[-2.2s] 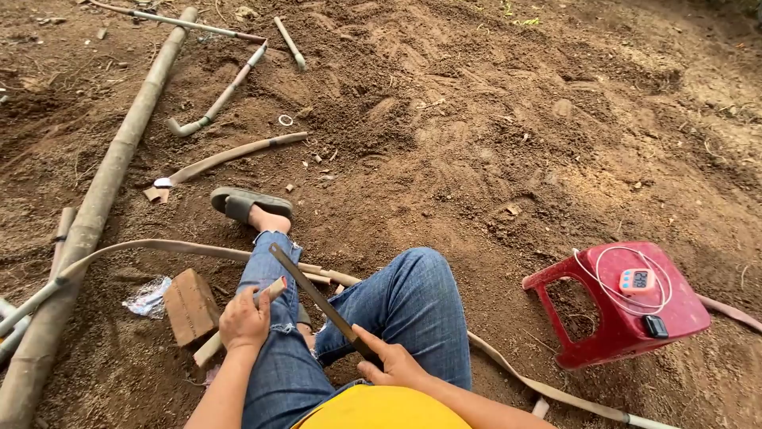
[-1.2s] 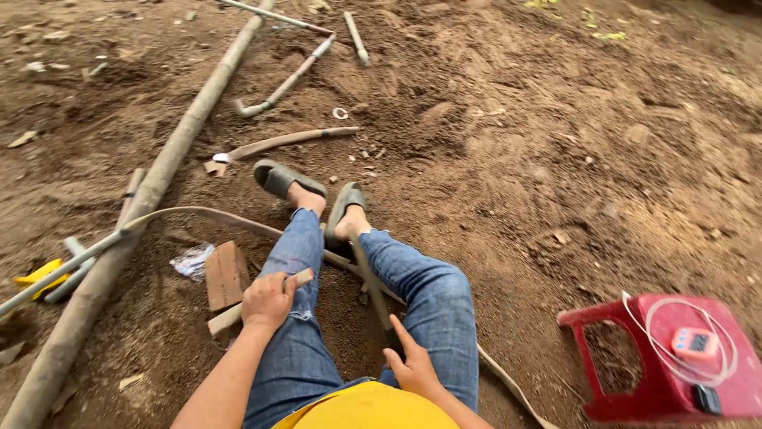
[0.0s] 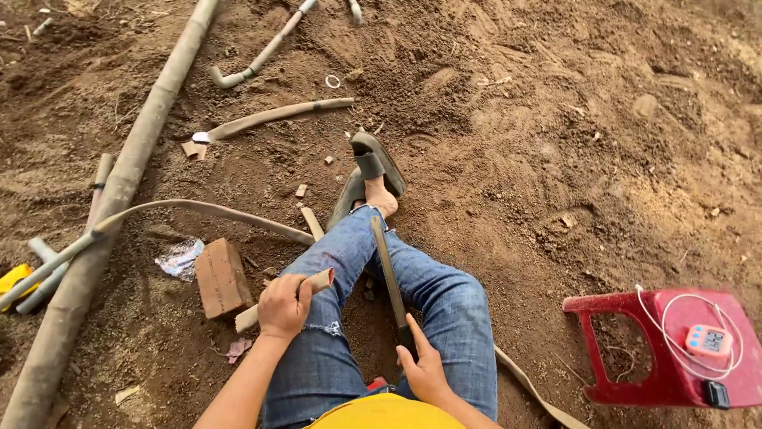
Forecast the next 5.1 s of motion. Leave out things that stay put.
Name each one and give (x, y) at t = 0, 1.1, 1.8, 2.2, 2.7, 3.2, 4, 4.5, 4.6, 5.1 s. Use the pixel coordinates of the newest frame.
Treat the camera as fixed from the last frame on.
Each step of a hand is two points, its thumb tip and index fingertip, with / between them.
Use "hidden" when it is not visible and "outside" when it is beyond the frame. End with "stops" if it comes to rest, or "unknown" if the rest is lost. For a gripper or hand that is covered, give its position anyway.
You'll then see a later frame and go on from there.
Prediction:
long metal file with black handle: (394, 290) (360, 274) (343, 300) (343, 312) (341, 316) (337, 317) (328, 302) (322, 299) (330, 307) (330, 300)
short beige hose piece: (285, 300) (285, 291) (276, 308) (274, 311) (269, 312) (266, 313) (267, 310) (267, 308) (268, 308) (265, 299)
left hand: (308, 282)/(305, 280) (322, 269)/(306, 282) (305, 273)/(304, 293) (303, 280)/(297, 298) (302, 287)/(294, 302) (305, 286)/(296, 304) (305, 285)/(297, 300) (302, 284)/(294, 302) (300, 286)/(296, 300) (313, 282)/(291, 292)
right hand: (401, 349)/(408, 315) (380, 345)/(382, 310) (382, 362)/(373, 324) (391, 376)/(378, 340) (387, 366)/(368, 337) (381, 365)/(363, 337) (363, 340)/(346, 312) (359, 337)/(342, 311) (369, 349)/(350, 321) (363, 345)/(345, 314)

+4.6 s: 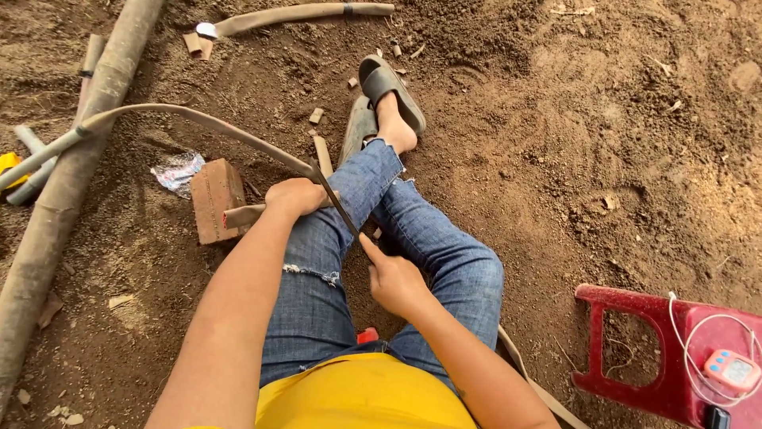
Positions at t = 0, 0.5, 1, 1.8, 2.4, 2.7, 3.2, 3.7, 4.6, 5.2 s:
left hand: (317, 190)/(310, 204) (332, 189)/(306, 195) (332, 182)/(293, 192) (322, 191)/(312, 203) (321, 188)/(312, 202) (328, 195)/(314, 197) (331, 198)/(314, 197) (327, 197)/(314, 201) (317, 194)/(308, 208) (322, 193)/(307, 206)
right hand: (379, 267)/(364, 236) (374, 262)/(360, 228) (367, 260)/(354, 225) (378, 257)/(368, 228) (376, 251)/(364, 220) (381, 276)/(372, 240) (381, 278)/(370, 243) (379, 279)/(382, 243) (380, 274)/(377, 251) (382, 270)/(378, 247)

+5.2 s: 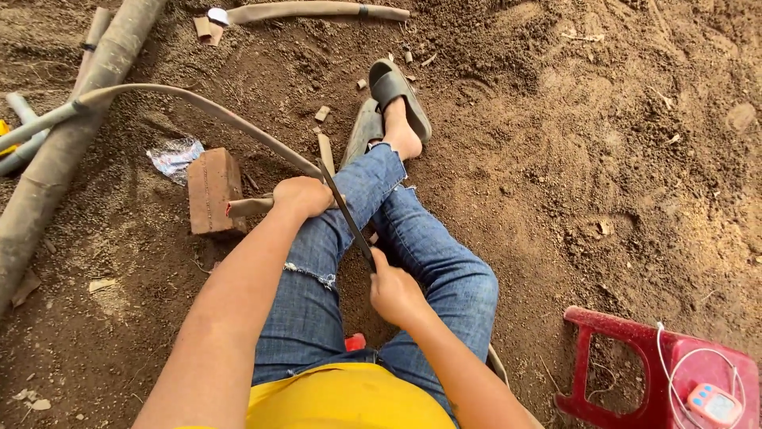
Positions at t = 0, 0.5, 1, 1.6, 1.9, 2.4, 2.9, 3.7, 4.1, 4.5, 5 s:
long metal file with black handle: (351, 223) (351, 218) (353, 223) (343, 200) (349, 214) (349, 226) (356, 239) (342, 216) (344, 220) (339, 201) (349, 194)
left hand: (329, 193)/(313, 205) (330, 196)/(313, 204) (332, 195)/(317, 207) (333, 187)/(299, 195) (330, 187)/(300, 197) (333, 190)/(308, 201) (339, 198)/(311, 204) (337, 201)/(309, 205) (326, 201)/(307, 205) (322, 181)/(312, 195) (315, 198)/(309, 190)
right hand: (379, 274)/(377, 251) (378, 270)/(376, 247) (377, 272)/(375, 251) (359, 259)/(360, 226) (373, 286)/(369, 250) (372, 273)/(367, 248) (372, 287)/(374, 260) (357, 258)/(361, 233) (362, 265)/(364, 239) (351, 256)/(355, 236) (357, 258)/(360, 243)

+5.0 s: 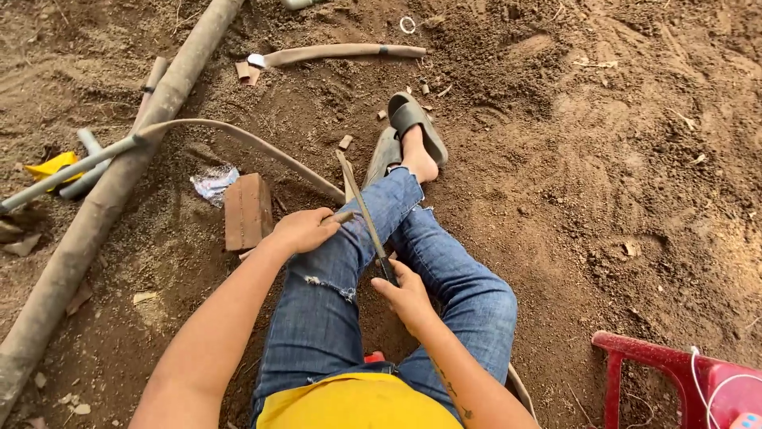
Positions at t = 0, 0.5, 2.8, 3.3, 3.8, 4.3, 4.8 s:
long metal file with black handle: (368, 220) (372, 233) (364, 245) (363, 242) (362, 243) (364, 258) (362, 248)
right hand: (377, 281)/(380, 266) (385, 280)/(373, 273) (382, 295)/(374, 280) (383, 295)/(376, 279) (382, 295)/(374, 278) (379, 301)/(372, 287) (380, 295)/(373, 284)

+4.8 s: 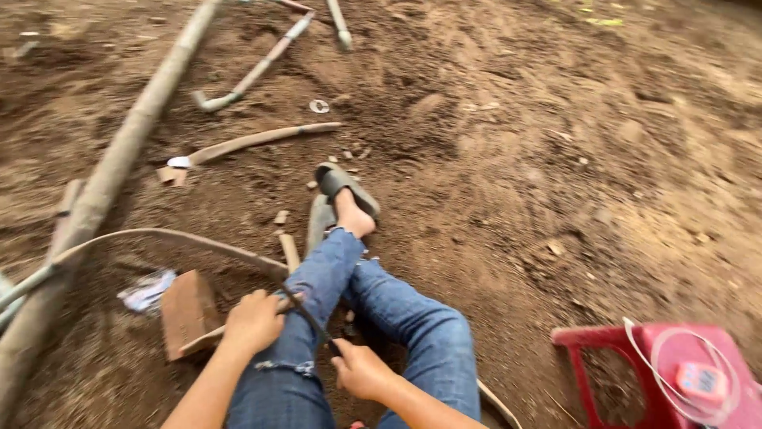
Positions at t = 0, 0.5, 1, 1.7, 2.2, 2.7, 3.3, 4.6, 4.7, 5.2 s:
long metal file with black handle: (312, 321) (316, 313) (313, 311) (307, 311) (307, 313) (310, 317) (314, 326) (300, 306) (304, 312) (294, 306)
left hand: (278, 316)/(272, 309) (284, 304)/(280, 300) (281, 289)/(275, 308) (288, 305)/(275, 311) (285, 298)/(275, 315) (282, 298)/(274, 316) (281, 299)/(273, 317) (285, 298)/(276, 315) (283, 296)/(275, 313) (278, 297)/(267, 317)
right hand: (339, 362)/(331, 353) (342, 360)/(336, 348) (342, 359)/(336, 329) (340, 358)/(331, 326) (345, 368)/(332, 331) (350, 371)/(334, 333) (352, 376)/(338, 339) (333, 340)/(317, 315) (337, 351)/(322, 323) (329, 349)/(312, 322)

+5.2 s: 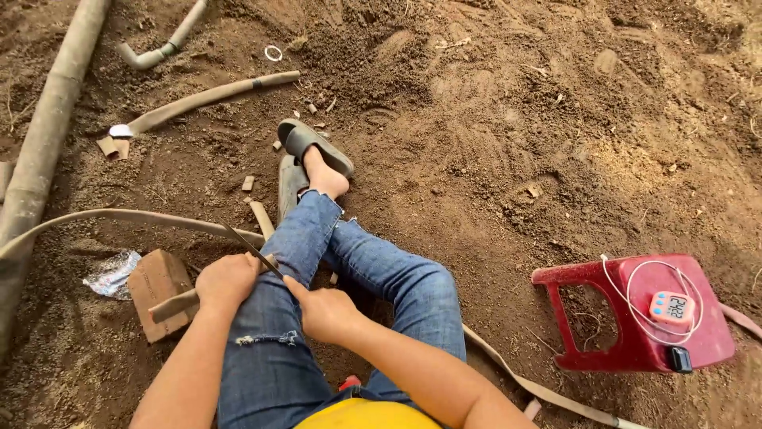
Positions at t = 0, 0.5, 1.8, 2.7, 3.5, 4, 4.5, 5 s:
long metal file with black handle: (267, 263) (271, 260) (293, 276) (281, 256) (286, 273) stops
short beige hose piece: (213, 287) (219, 283) (224, 278) (229, 269) (217, 278) stops
left hand: (250, 256)/(241, 276) (255, 255)/(248, 272) (256, 256)/(254, 267) (258, 247)/(262, 259) (253, 250)/(248, 266) stops
right hand: (307, 302)/(287, 278) (301, 302)/(291, 269) (339, 324)/(319, 289) (318, 295)/(300, 264) (329, 316)/(312, 288) (328, 315)/(312, 288) (334, 319)/(318, 291) (332, 329)/(317, 294)

